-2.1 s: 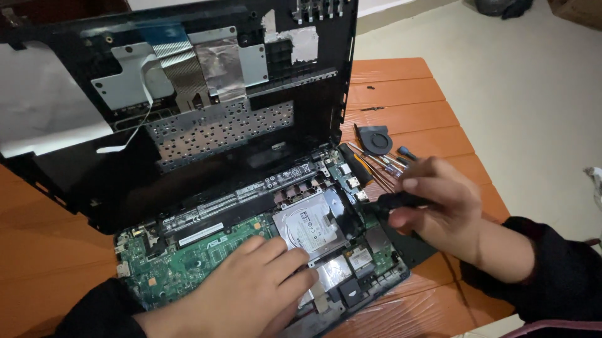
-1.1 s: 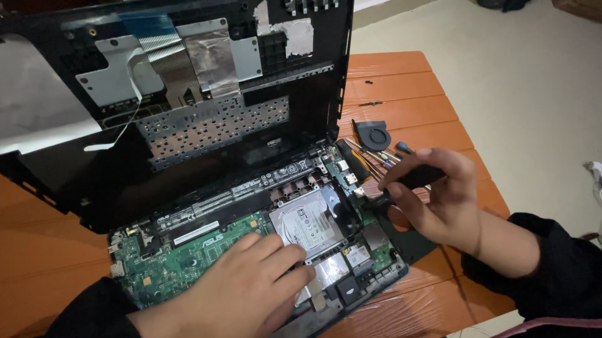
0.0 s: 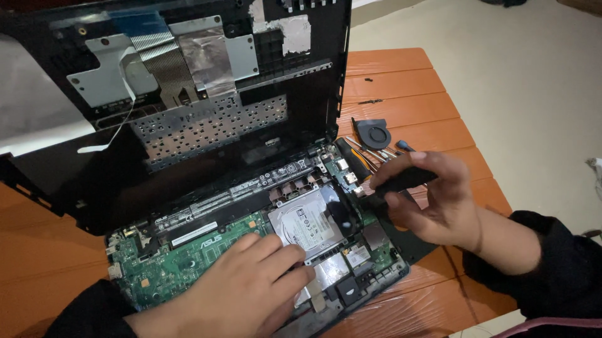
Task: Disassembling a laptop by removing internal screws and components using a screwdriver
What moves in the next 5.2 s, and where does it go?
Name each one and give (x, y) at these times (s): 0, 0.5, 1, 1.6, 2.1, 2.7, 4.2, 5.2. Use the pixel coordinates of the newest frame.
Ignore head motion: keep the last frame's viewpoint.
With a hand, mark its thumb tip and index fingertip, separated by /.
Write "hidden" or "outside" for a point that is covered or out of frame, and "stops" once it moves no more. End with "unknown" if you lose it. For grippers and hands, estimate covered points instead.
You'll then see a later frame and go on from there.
black-handled screwdriver: (399, 182) (394, 179) (400, 181) (401, 181) (391, 180) (395, 186) (364, 124) (367, 130)
right hand: (390, 200)/(414, 159) (386, 191)/(415, 159) (389, 193)/(420, 156) (393, 195)/(427, 163) (384, 192)/(415, 168) (389, 198)/(421, 176) (347, 134)/(381, 96) (372, 136)/(382, 110)

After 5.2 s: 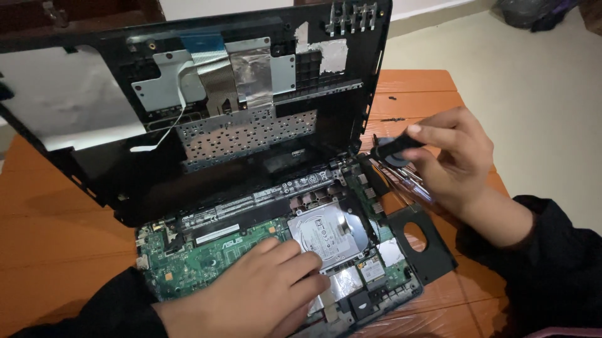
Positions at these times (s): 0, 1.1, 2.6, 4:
black-handled screwdriver: (395, 146) (411, 178) (337, 270) (338, 264)
left hand: (308, 304)/(324, 284) (309, 303)/(322, 290) (125, 193)/(130, 169) (61, 176)/(79, 166)
right hand: (400, 152)/(411, 129) (394, 186)/(391, 172) (353, 298)/(320, 295) (350, 291)/(320, 285)

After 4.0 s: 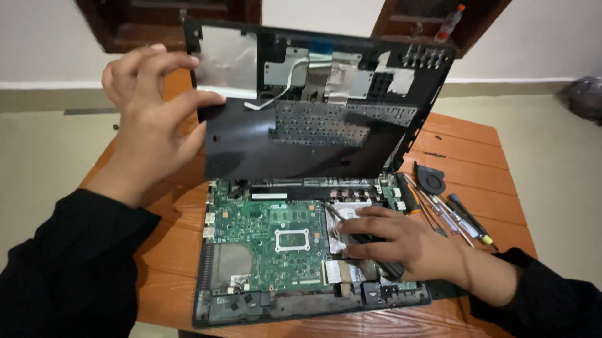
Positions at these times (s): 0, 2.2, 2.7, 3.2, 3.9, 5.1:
black-handled screwdriver: (367, 241) (365, 240) (363, 239) (366, 239) (378, 234) (378, 177)
glossy black plastic insulating sheet: (306, 139) hidden (268, 33) (264, 38) (258, 48) (258, 48)
right hand: (370, 267)/(348, 253) (363, 265)/(346, 251) (365, 266)/(344, 249) (367, 262)/(347, 247) (368, 246)/(359, 234) (372, 180)/(366, 176)

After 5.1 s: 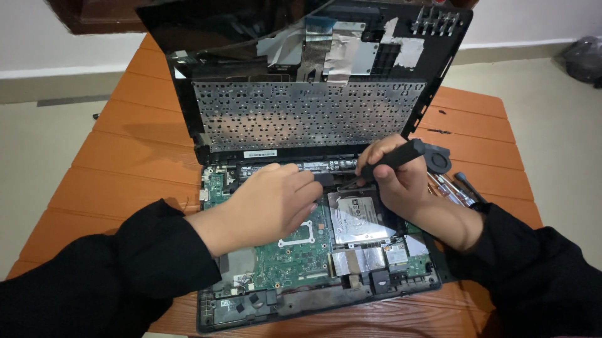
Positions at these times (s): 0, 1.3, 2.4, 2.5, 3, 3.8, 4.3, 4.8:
black-handled screwdriver: (386, 164) (378, 173) (380, 177) (376, 167) (377, 166) (409, 161) (431, 172) (422, 194)
left hand: (316, 202)/(314, 196) (366, 168)/(375, 150) (376, 170)/(385, 153) (365, 188)/(367, 173) (322, 206)/(325, 199) stops
right hand: (380, 168)/(372, 163) (354, 187)/(349, 176) (356, 186)/(357, 169) (355, 186)/(359, 173) (352, 180)/(352, 172) (384, 169)/(381, 167) (403, 184)/(406, 170) (402, 210)/(398, 197)

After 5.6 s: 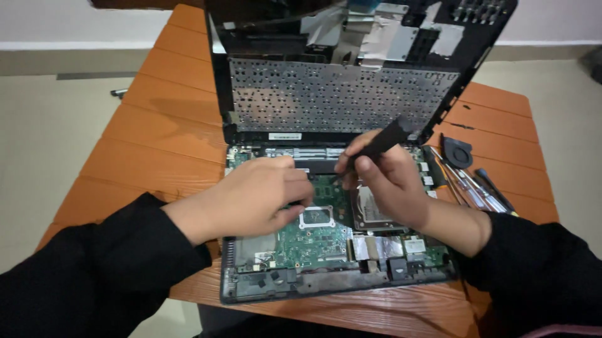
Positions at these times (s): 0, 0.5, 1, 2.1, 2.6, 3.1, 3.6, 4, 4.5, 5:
black-handled screwdriver: (374, 149) (369, 147) (365, 151) (358, 147) (365, 142) (364, 153) (384, 149) (380, 147) (374, 144) (388, 144)
left hand: (300, 210)/(296, 205) (302, 210)/(296, 206) (302, 206)/(298, 207) (209, 94)/(190, 74) (215, 87)/(228, 82) (194, 80)/(151, 47) (352, 143)/(358, 142) (340, 134)/(338, 146) (346, 134)/(345, 140) (422, 156)/(407, 140)
right hand: (365, 158)/(351, 155) (358, 159)/(345, 162) (351, 161)/(343, 161) (341, 165)/(340, 160) (353, 158)/(341, 154) (343, 170)/(345, 146) (383, 154)/(368, 144) (378, 149)/(366, 143) (357, 154)/(359, 148) (351, 169)/(349, 162)

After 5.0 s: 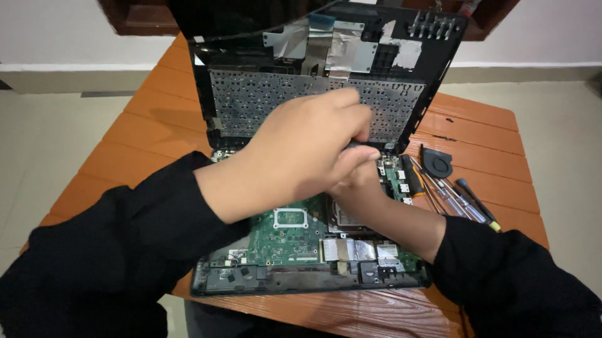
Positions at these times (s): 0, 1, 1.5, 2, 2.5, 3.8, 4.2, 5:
black-handled screwdriver: (354, 150) (341, 151) (337, 158) (335, 159) (333, 151) (340, 172) stops
left hand: (368, 155)/(353, 140) (329, 158)/(380, 114) (333, 148)/(331, 145) (332, 160)/(342, 145) (327, 150)/(334, 132) (331, 156)/(331, 140) (332, 159)/(334, 151) (334, 155)/(339, 143)
right hand: (329, 177)/(327, 170) (327, 170)/(328, 175) (331, 166)/(328, 161) (328, 170)/(326, 147) (322, 174)/(332, 136) (321, 174)/(324, 165) stops

